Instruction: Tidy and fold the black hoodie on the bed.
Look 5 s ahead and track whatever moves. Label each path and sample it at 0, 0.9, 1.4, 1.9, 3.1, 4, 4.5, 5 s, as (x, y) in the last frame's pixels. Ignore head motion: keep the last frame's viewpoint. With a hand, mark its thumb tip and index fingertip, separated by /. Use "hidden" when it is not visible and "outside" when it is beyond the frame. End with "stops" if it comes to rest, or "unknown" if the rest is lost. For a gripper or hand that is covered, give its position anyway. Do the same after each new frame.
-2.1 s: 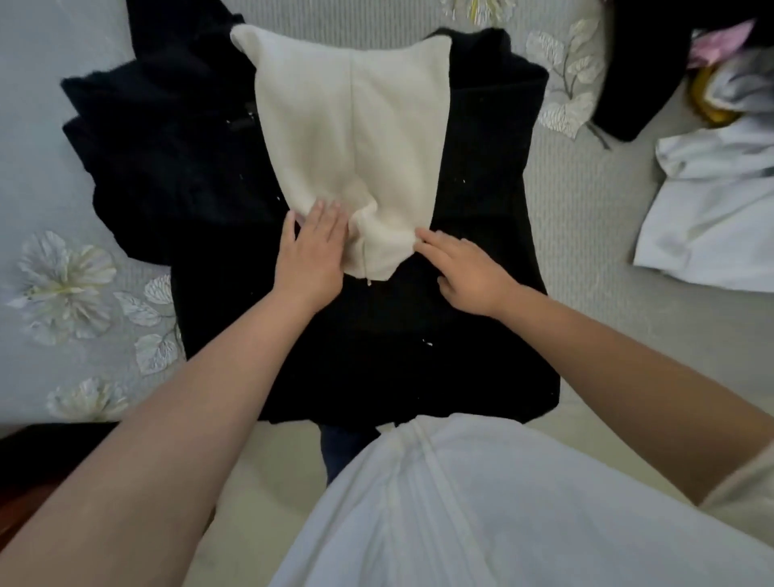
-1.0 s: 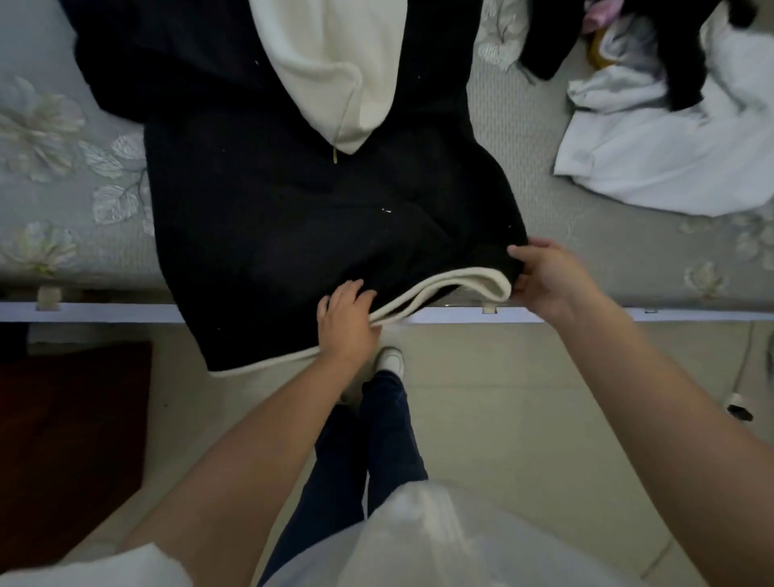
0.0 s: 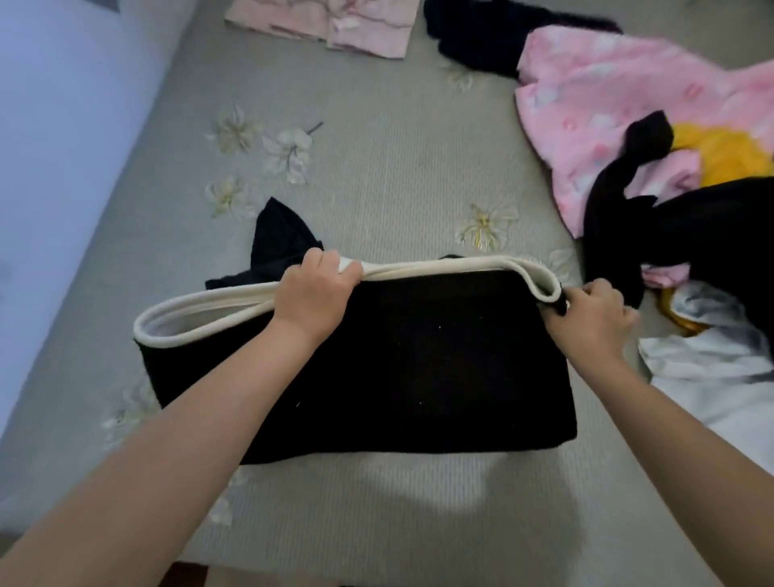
black hoodie with cream hood: (375, 357) (383, 334) (392, 335) (400, 334) (589, 426) outside hidden hidden
left hand: (324, 300)/(330, 291) (360, 312)/(340, 279) (361, 320)/(345, 290) (290, 360)/(275, 330) (476, 424)/(536, 382) outside unknown
right hand: (547, 303)/(562, 296) (528, 293)/(521, 269) (500, 343)/(503, 321) (364, 415)/(335, 383) (452, 507)/(512, 488) outside unknown

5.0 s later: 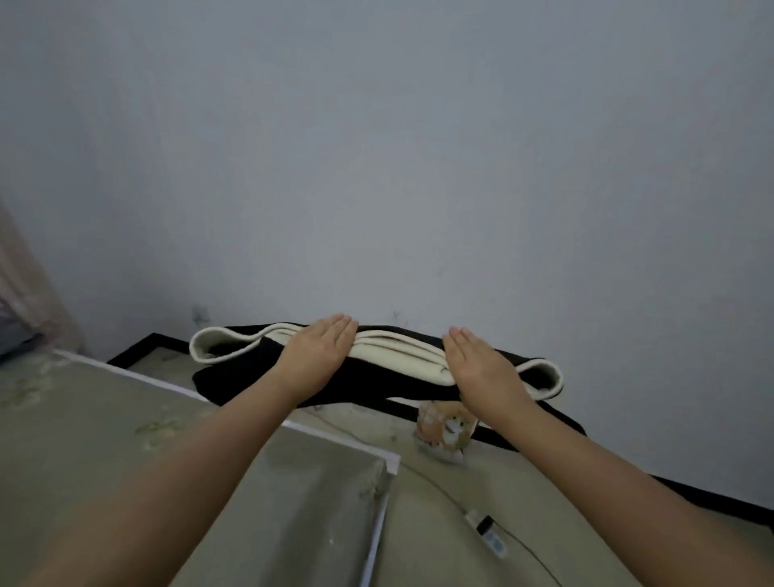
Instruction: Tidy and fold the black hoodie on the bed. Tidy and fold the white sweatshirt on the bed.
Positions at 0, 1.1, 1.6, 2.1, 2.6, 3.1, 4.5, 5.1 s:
black hoodie with cream hood: (381, 366) (264, 231) (122, 208) outside outside outside hidden hidden
left hand: (309, 375)/(336, 338) (232, 234)/(226, 232) (77, 222)/(76, 205) outside outside outside (163, 430)/(163, 455) (198, 573)/outside
right hand: (485, 407)/(461, 359) (302, 244)/(287, 228) (151, 194)/(124, 180) outside outside outside (111, 437)/(61, 475) outside

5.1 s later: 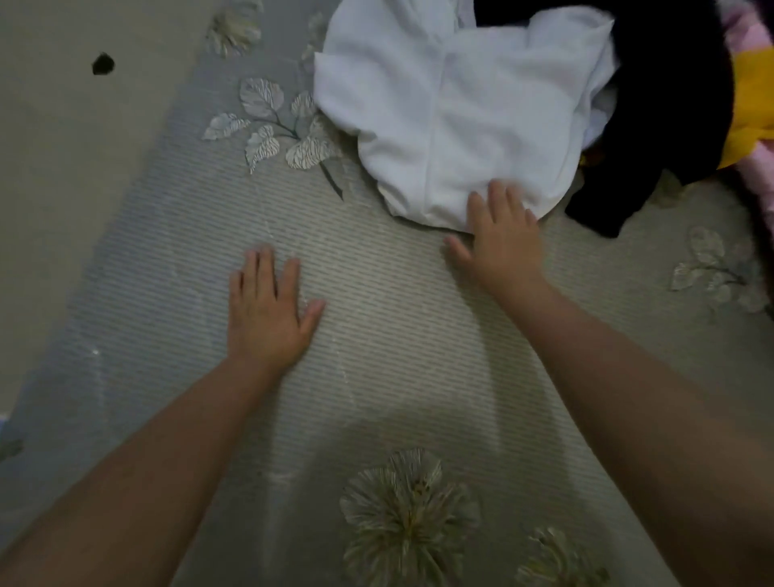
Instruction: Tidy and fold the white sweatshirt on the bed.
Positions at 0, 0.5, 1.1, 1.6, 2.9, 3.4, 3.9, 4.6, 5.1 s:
white sweatshirt: (460, 115) (443, 127) (494, 363) (620, 527) (690, 449) (687, 445) outside (506, 381) (524, 379)
left hand: (323, 295)/(287, 256) (316, 301)/(292, 271) (410, 445)/(420, 428) (617, 395)/(638, 361) (610, 425)/(585, 414) (656, 537)/(679, 502) outside (501, 541)/(493, 474) (486, 380)/(477, 383)
right hand: (449, 234)/(475, 188) (462, 266)/(468, 256) outside outside outside outside outside (666, 436)/(659, 443) (719, 368)/(692, 359)

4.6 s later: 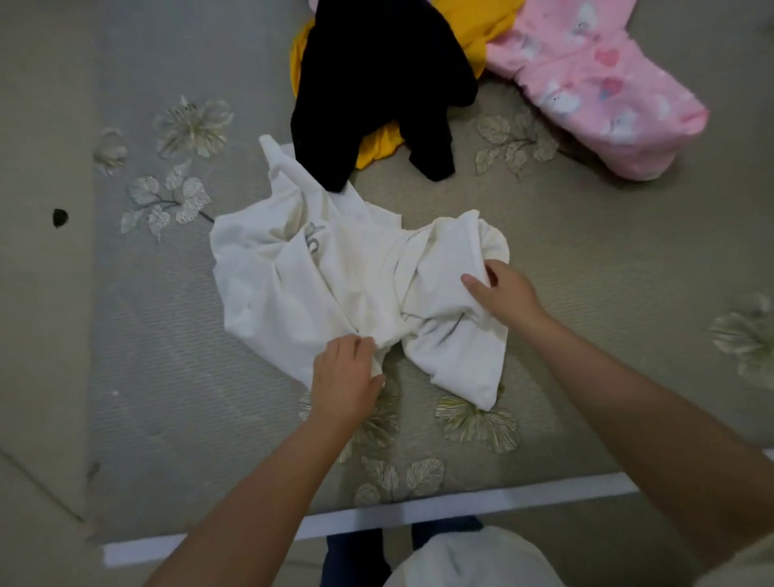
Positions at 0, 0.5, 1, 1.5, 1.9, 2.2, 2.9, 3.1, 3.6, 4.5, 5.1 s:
white sweatshirt: (357, 290) (364, 283) (316, 146) hidden hidden hidden outside (196, 462) (320, 349) (424, 366) (522, 289)
left hand: (384, 385)/(368, 349) (305, 291)/(305, 295) unknown
right hand: (460, 274)/(474, 281) (479, 214)/(474, 216) unknown

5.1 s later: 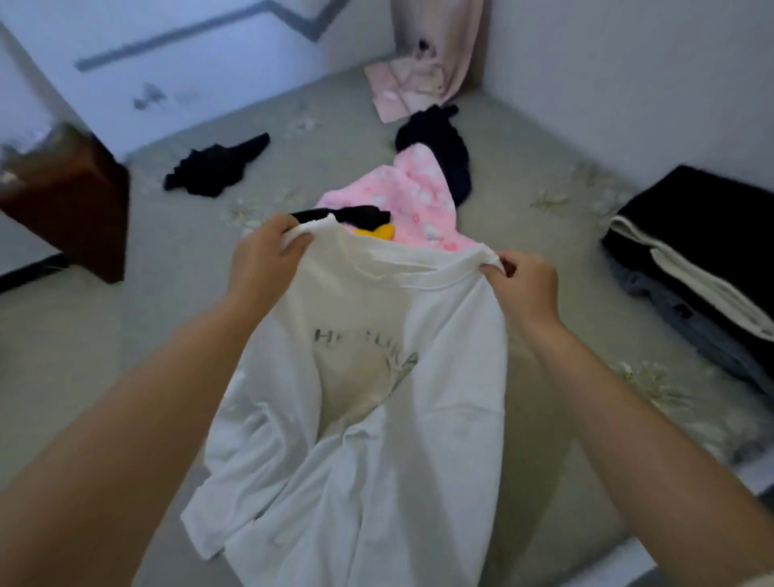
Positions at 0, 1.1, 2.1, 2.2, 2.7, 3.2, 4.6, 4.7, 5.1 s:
white sweatshirt: (363, 424) hidden (165, 501) (173, 465) (254, 486) (226, 508) (246, 505) (250, 509) (255, 505)

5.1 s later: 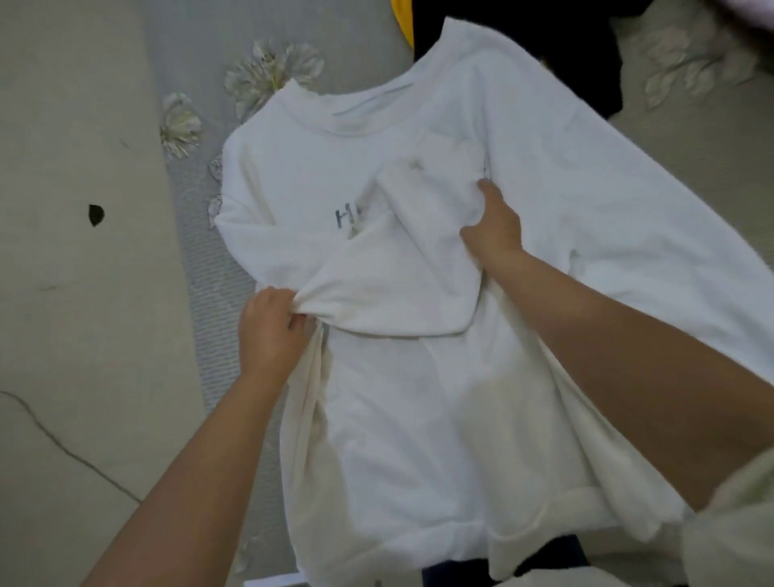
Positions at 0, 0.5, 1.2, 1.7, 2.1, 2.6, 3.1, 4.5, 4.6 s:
white sweatshirt: (417, 315) (441, 315) (410, 277) (380, 245) (397, 258) (393, 274) (408, 266) (387, 285) (383, 269)
left hand: (296, 308)/(289, 305) (320, 318)/(337, 290) (232, 188)/(236, 192) (196, 185)/(175, 160) (235, 272)/(250, 261) (221, 308)/(227, 268) (447, 301)/(451, 249) (302, 280)/(267, 244) (334, 253)/(301, 213)
right hand: (463, 222)/(480, 171) (579, 285)/(590, 253) (552, 148)/(554, 149) (480, 92)/(489, 103) (486, 113)/(517, 115) (478, 136)/(496, 105) (660, 285)/(690, 258) (445, 238)/(443, 187) (449, 200)/(475, 141)

